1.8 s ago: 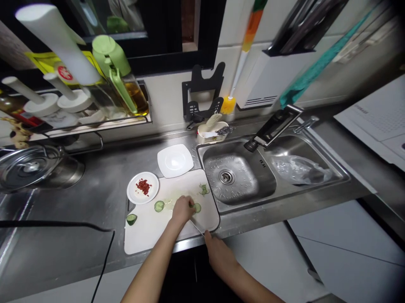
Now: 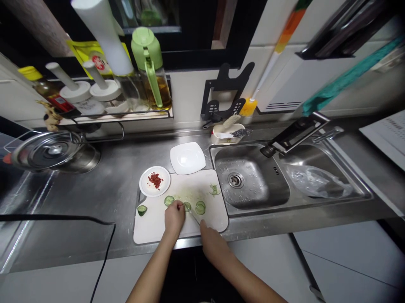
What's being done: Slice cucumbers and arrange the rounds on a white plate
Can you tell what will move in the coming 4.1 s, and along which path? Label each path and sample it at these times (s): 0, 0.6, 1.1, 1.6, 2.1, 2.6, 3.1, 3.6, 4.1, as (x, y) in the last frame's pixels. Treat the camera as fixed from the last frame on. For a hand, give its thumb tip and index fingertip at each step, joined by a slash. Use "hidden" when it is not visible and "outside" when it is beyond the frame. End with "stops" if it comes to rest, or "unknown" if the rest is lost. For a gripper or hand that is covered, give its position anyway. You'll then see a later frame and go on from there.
kitchen knife: (196, 219) (199, 221) (199, 221) (201, 225) (201, 224) stops
cucumber slice: (187, 206) (178, 201) (171, 200) stops
cucumber slice: (200, 207) (200, 207) (200, 207) (201, 207) (201, 205) (187, 207) stops
left hand: (181, 205)/(183, 206) (174, 203)/(175, 204) (165, 201)/(165, 200) (196, 209)/(198, 205) (198, 206)/(198, 205) (186, 205)/(189, 201) (185, 207)/(186, 205) (189, 210)/(188, 205) (183, 206)/(186, 206)
right hand: (212, 238)/(202, 223) (221, 248)/(209, 227) (220, 247)/(209, 229) (216, 241)/(207, 233) (217, 241)/(208, 233) (223, 250)/(212, 231) (224, 248)/(214, 231) (224, 249)/(213, 231) (221, 243)/(210, 228)

